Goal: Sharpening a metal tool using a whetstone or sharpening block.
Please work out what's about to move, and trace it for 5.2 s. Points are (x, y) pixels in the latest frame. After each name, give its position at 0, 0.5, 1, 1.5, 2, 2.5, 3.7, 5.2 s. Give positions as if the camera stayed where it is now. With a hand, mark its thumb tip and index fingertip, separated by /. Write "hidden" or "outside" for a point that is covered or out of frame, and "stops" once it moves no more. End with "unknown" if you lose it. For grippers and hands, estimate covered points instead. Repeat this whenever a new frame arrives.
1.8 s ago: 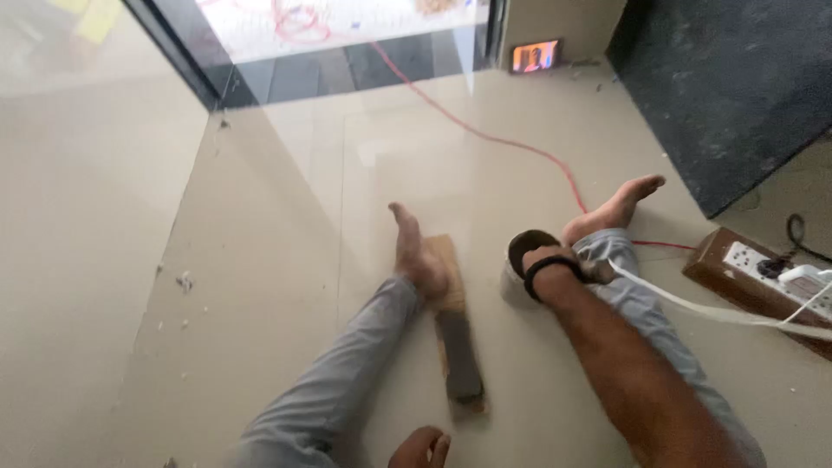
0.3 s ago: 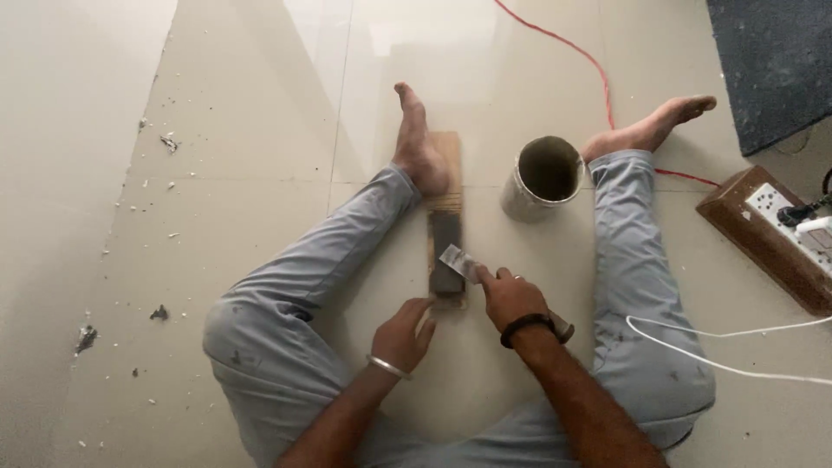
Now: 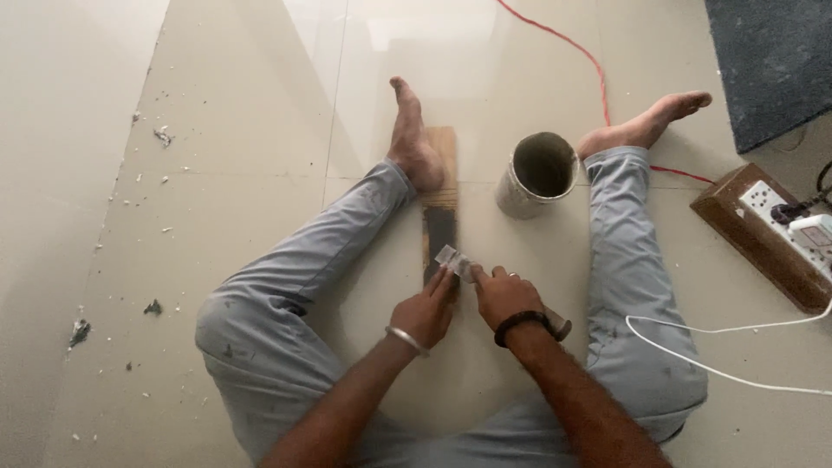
metal chisel with wooden handle: (501, 291) (508, 285) (506, 257) (506, 243) (511, 241) (508, 243) (508, 255) (502, 225)
left hand: (446, 312)/(445, 271) (458, 294)/(457, 262) (458, 270)/(460, 227) (461, 268)/(457, 215) (465, 266)/(463, 211) (476, 265)/(466, 212) (415, 51)/(435, 96) (475, 250)/(459, 191)
right hand: (479, 286)/(477, 268) (472, 277)/(479, 258) (473, 243)/(477, 228) (472, 235)/(474, 223) (476, 230)/(479, 217) (477, 244)/(481, 223) (475, 256)/(477, 228) (469, 220)/(474, 202)

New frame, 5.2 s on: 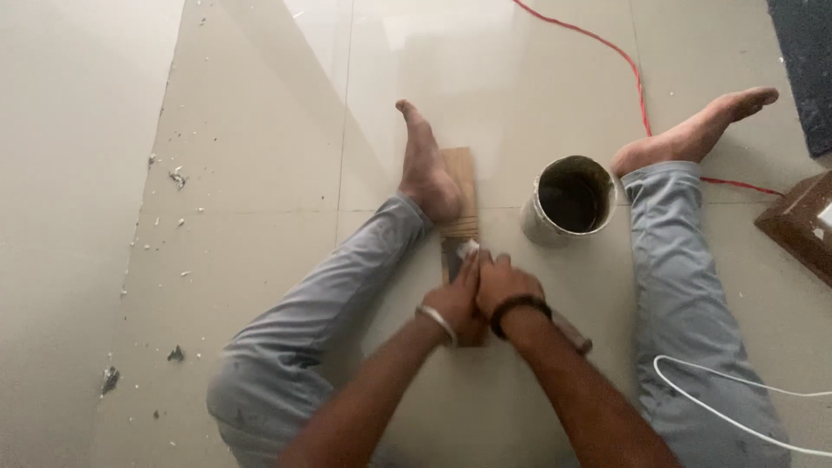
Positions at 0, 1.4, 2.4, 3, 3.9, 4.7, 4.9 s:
metal chisel with wooden handle: (524, 296) (529, 343) (527, 317) (528, 330) (530, 338) (522, 338) (528, 406)
left hand: (495, 327)/(473, 256) (491, 361)/(477, 291) (493, 341)/(475, 271) (494, 354)/(475, 282) (501, 368)/(477, 291) (486, 356)/(473, 285) (486, 413)/(470, 333)
right hand: (485, 293)/(491, 269) (486, 319)/(492, 295) (486, 307)/(492, 285) (483, 319)/(490, 295) (486, 326)/(491, 301) (480, 318)/(486, 295) (479, 374)/(485, 334)

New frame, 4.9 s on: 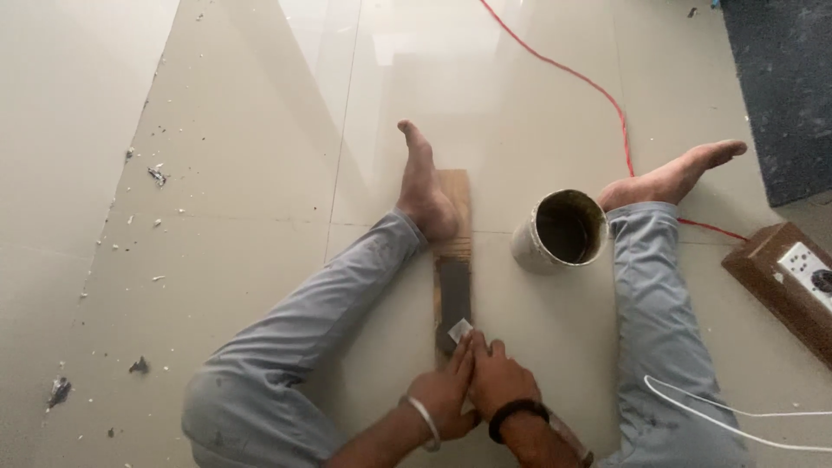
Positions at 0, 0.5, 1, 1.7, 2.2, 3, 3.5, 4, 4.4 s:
metal chisel with wooden handle: (520, 395) (526, 385) (529, 383) (530, 385) (522, 391) (522, 307) (525, 323) (519, 364) (517, 358)
left hand: (479, 401)/(466, 325) (486, 391)/(475, 311) (484, 402)/(472, 319) (483, 401)/(470, 322) (478, 409)/(466, 326) (485, 338)/(474, 265) (437, 126)/(423, 128) (460, 204)/(435, 149) (477, 375)/(462, 297)
right hand: (474, 363)/(480, 326) (478, 353)/(486, 318) (488, 364)/(490, 324) (474, 362)/(483, 323) (475, 367)/(478, 328) (478, 299)/(489, 275) (481, 313)/(488, 292) (580, 279)/(591, 257) (474, 338)/(474, 302)

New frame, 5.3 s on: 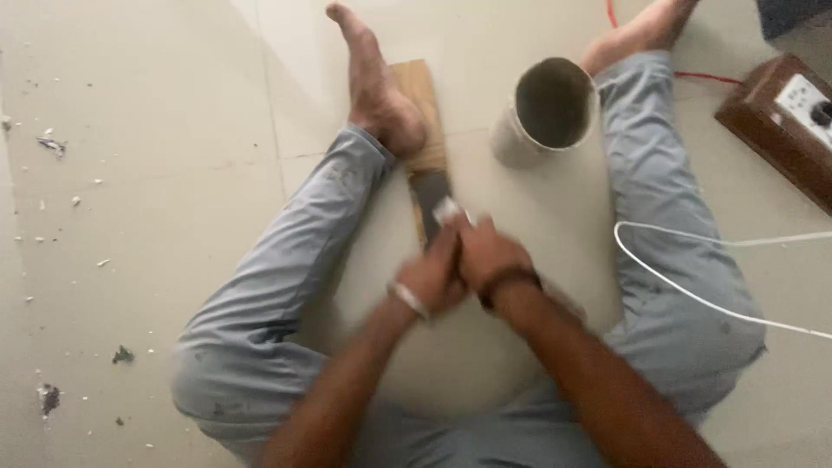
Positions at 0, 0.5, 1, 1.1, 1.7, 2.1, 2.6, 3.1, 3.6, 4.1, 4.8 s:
metal chisel with wooden handle: (511, 265) (510, 248) (509, 259) (517, 307) (519, 328) (517, 300) (510, 263) (502, 255) (489, 252) (496, 250) (517, 270)
left hand: (467, 292)/(447, 220) (478, 280)/(450, 207) (476, 299)/(445, 225) (475, 330)/(447, 252) (479, 347)/(447, 269) (480, 319)/(452, 238) (470, 294)/(448, 217) (463, 289)/(441, 213) (460, 293)/(425, 217) (463, 288)/(439, 212) (463, 296)/(446, 227)
right hand: (461, 257)/(467, 232) (460, 248)/(469, 223) (462, 268)/(465, 234) (469, 307)/(464, 262) (470, 312)/(463, 267) (464, 281)/(469, 251) (460, 254)/(465, 223) (454, 252)/(459, 219) (441, 248)/(444, 222) (448, 249)/(457, 227) (465, 258)/(455, 232)

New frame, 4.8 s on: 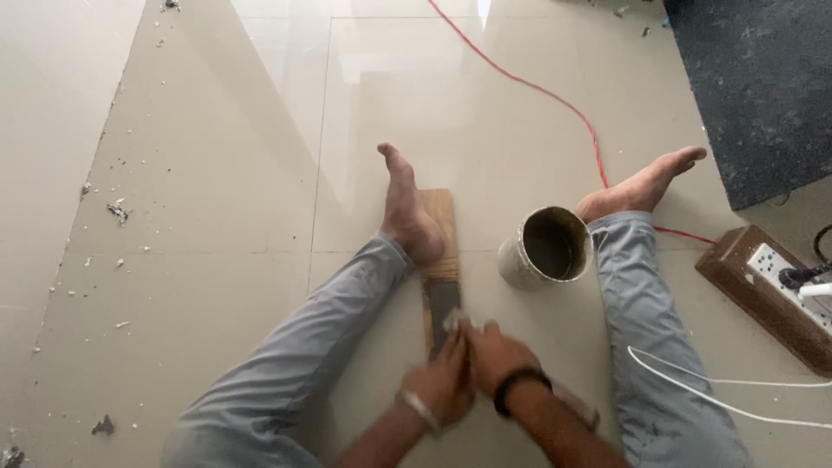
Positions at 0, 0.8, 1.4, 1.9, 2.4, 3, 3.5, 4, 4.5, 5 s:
metal chisel with wooden handle: (523, 372) (529, 364) (522, 358) (529, 369) (536, 385) (522, 357) (506, 347) (518, 379) (524, 389) (533, 440)
left hand: (469, 393)/(458, 322) (482, 402)/(465, 327) (481, 381)/(460, 316) (489, 387)/(464, 316) (487, 410)/(468, 331) (481, 386)/(459, 311) (474, 376)/(447, 300) (479, 397)/(452, 322) (475, 411)/(461, 330) (479, 448)/(465, 360)
right hand: (475, 354)/(466, 328) (476, 356)/(467, 320) (472, 341)/(473, 318) (477, 349)/(477, 323) (475, 360)/(477, 335) (469, 338)/(473, 319) (454, 330)/(460, 310) (463, 353)/(467, 331) (470, 363)/(474, 333) (477, 403)/(476, 364)

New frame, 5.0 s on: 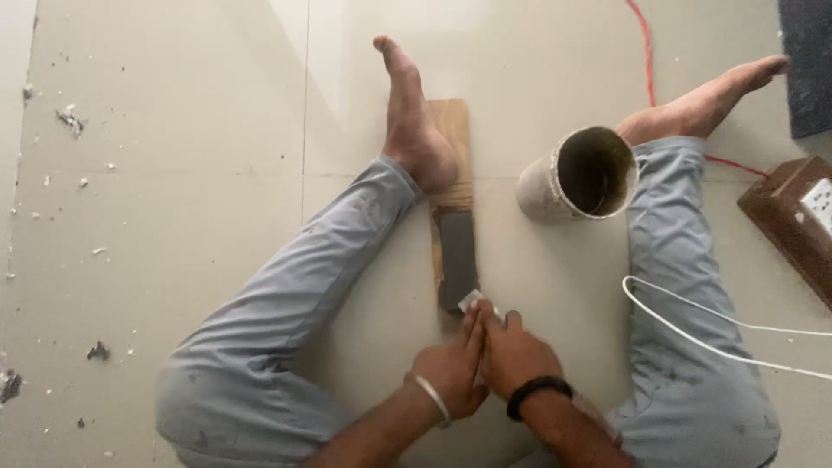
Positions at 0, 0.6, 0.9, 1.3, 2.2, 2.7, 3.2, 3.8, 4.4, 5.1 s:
metal chisel with wooden handle: (541, 369) (541, 348) (528, 282) (549, 293) (550, 358) (551, 355) (540, 320) (532, 346) (553, 373) (546, 305)
left hand: (485, 374)/(476, 290) (490, 353)/(479, 279) (485, 307)/(470, 233) (485, 322)/(479, 251) (487, 373)/(478, 289) (487, 364)/(480, 285) (475, 327)/(467, 257) (482, 346)/(463, 275) (498, 370)/(481, 290) (492, 327)/(476, 248)
right hand: (486, 333)/(486, 293) (486, 311)/(489, 284) (479, 264)/(485, 245) (490, 276)/(490, 249) (493, 319)/(488, 291) (492, 313)/(491, 287) (482, 282)/(485, 266) (476, 315)/(473, 275) (494, 330)/(493, 296) (489, 280)/(489, 258)

